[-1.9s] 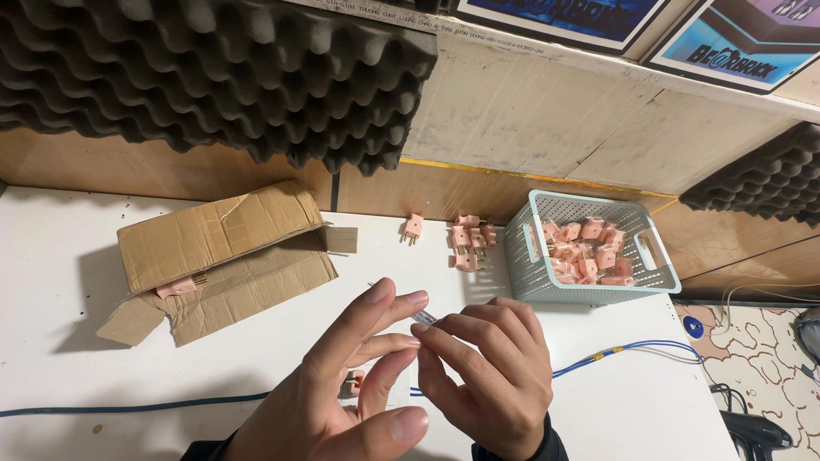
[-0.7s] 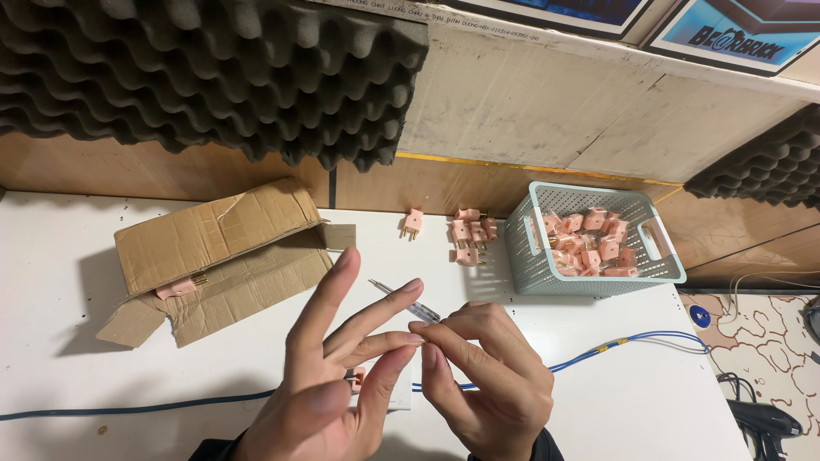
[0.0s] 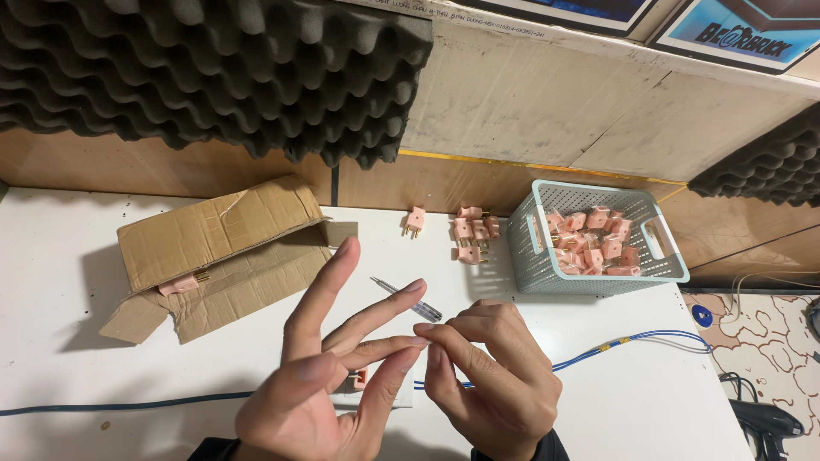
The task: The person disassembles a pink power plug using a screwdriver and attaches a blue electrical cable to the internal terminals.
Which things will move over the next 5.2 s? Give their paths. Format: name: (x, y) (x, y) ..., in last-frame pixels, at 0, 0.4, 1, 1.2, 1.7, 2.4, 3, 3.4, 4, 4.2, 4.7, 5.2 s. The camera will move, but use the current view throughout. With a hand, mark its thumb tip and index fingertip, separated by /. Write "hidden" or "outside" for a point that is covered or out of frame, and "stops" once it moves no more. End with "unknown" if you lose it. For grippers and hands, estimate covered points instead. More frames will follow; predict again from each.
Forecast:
left hand: (390, 360)/(363, 306) (408, 357)/(349, 334) (394, 349)/(310, 231) (396, 350)/(321, 232) (391, 347)/(309, 222) (401, 393)/(310, 247) (374, 369)/(326, 257) (412, 396)/(343, 316) (417, 408)/(348, 347) (419, 399)/(378, 346) (422, 386)/(408, 378) (422, 379)/(409, 369)
right hand: (442, 332)/(423, 326) (441, 331)/(422, 328) (433, 344)/(411, 337) (420, 338)/(412, 327) (454, 292)/(449, 290) (440, 342)/(433, 342) (404, 371)/(408, 363) (412, 380)/(435, 361) (413, 395)/(428, 361) (419, 386)/(428, 366) (420, 381)/(428, 376) (418, 370)/(431, 364)

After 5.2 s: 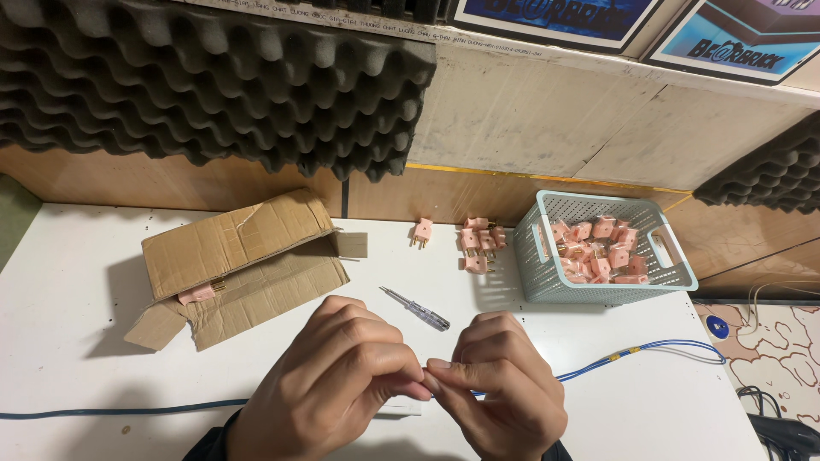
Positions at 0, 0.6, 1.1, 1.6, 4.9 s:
left hand: (427, 376)/(415, 366) (405, 335)/(401, 357) (329, 294)/(345, 324) (366, 310)/(365, 306) unknown
right hand: (424, 369)/(436, 363) (414, 356)/(424, 353) (484, 332)/(456, 346) (512, 341)/(496, 360) (652, 349)/(629, 380)

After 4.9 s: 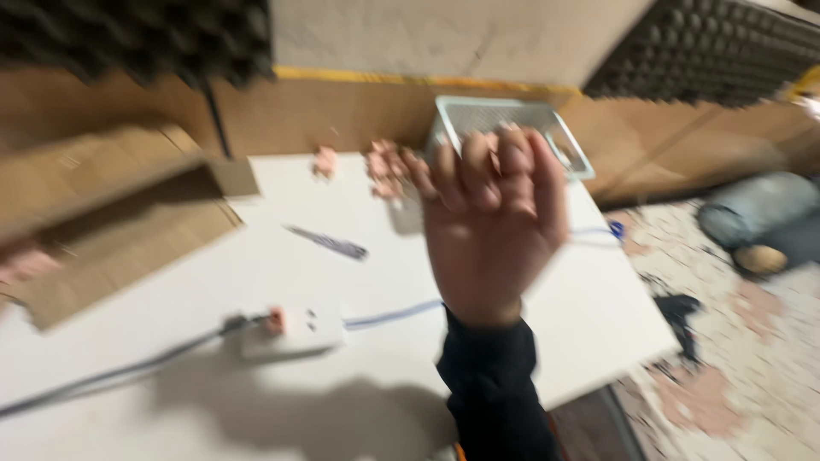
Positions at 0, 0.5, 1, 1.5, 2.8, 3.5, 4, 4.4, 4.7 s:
pink plug with dark blue cable: (275, 321) (275, 321) (275, 321) (275, 321) (276, 302) (303, 296) (304, 301) (304, 306) (305, 314)
right hand: (526, 136)/(508, 178) (394, 199)/(381, 210) (351, 235)/(336, 235) (275, 350)/(270, 287) (273, 312)/(275, 307) (297, 308)/(299, 294) (301, 312)/(293, 306) (304, 320)/(297, 300) (348, 247)/(343, 219)

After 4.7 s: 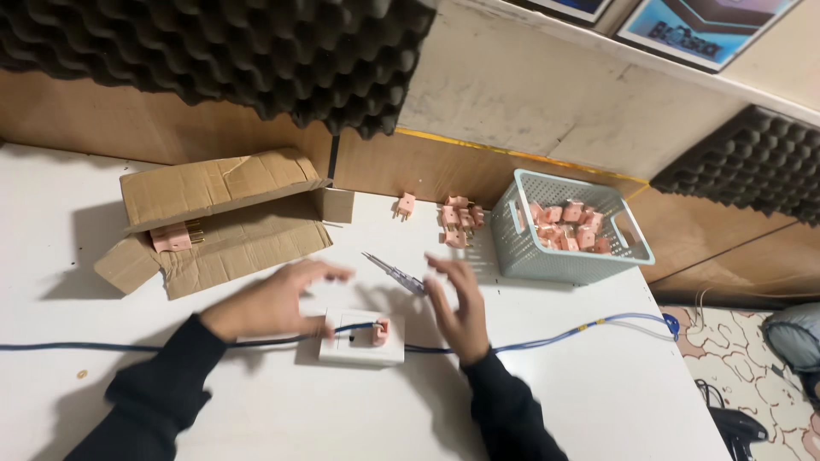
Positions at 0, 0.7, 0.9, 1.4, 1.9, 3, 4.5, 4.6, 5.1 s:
clear-handled tester screwdriver: (395, 273) (382, 270) (377, 280) (373, 278) (371, 279) (373, 288) (370, 279) stops
left hand: (337, 337)/(349, 274) (365, 283)/(363, 246) (363, 281)/(366, 274) (358, 275)/(357, 279) stops
right hand: (425, 283)/(425, 259) (397, 281)/(395, 272) (393, 286)/(389, 276) (389, 290)/(389, 275) (391, 291)/(386, 277) (397, 301)/(391, 282) (397, 289)/(391, 276) stops

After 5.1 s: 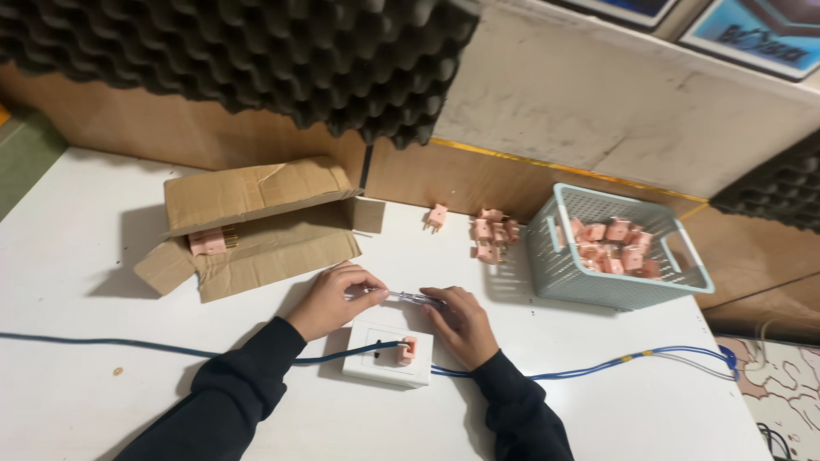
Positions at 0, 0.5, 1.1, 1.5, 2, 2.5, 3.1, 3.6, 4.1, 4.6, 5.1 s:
left hand: (386, 294)/(385, 290) (386, 295)/(384, 288) (386, 290)/(379, 294) (384, 286)/(374, 298) (383, 286)/(367, 300) (381, 281)/(375, 294) (381, 282)/(378, 294) (385, 291)/(381, 298) stops

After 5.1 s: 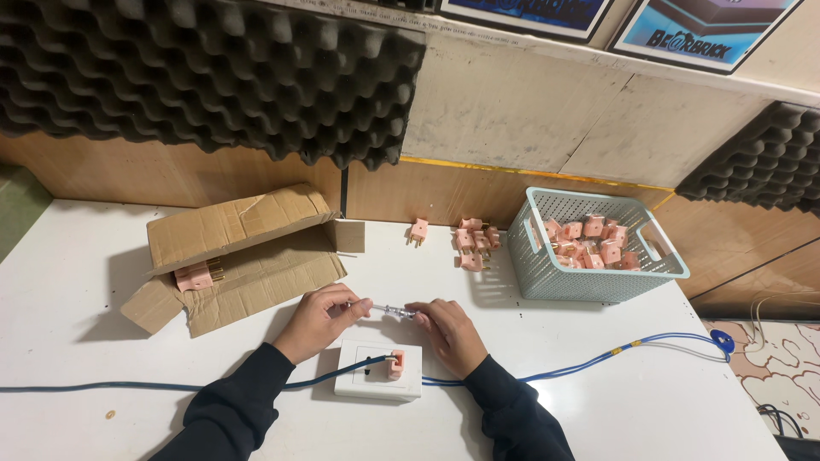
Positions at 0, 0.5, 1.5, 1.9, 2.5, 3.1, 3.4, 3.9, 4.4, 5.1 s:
clear-handled tester screwdriver: (388, 310) (391, 308) (400, 301) (395, 309) (393, 303) (390, 314) (388, 313) (392, 306) (395, 304) (404, 298)
left hand: (369, 305)/(364, 319) (368, 301)/(367, 312) (362, 292)/(365, 304) (374, 312)/(369, 309) (363, 303)/(360, 309) (372, 323)/(364, 319) (372, 323)/(368, 318) (368, 310)/(363, 309) (367, 306)/(362, 305) (362, 299)/(358, 290)
right hand: (419, 318)/(408, 309) (414, 319)/(411, 304) (427, 307)/(420, 297) (419, 313)/(414, 301) (424, 312)/(418, 302) (412, 324)/(410, 306) (410, 324)/(407, 308) (421, 315)/(414, 304) (422, 313)/(417, 300) (436, 305)/(429, 292)

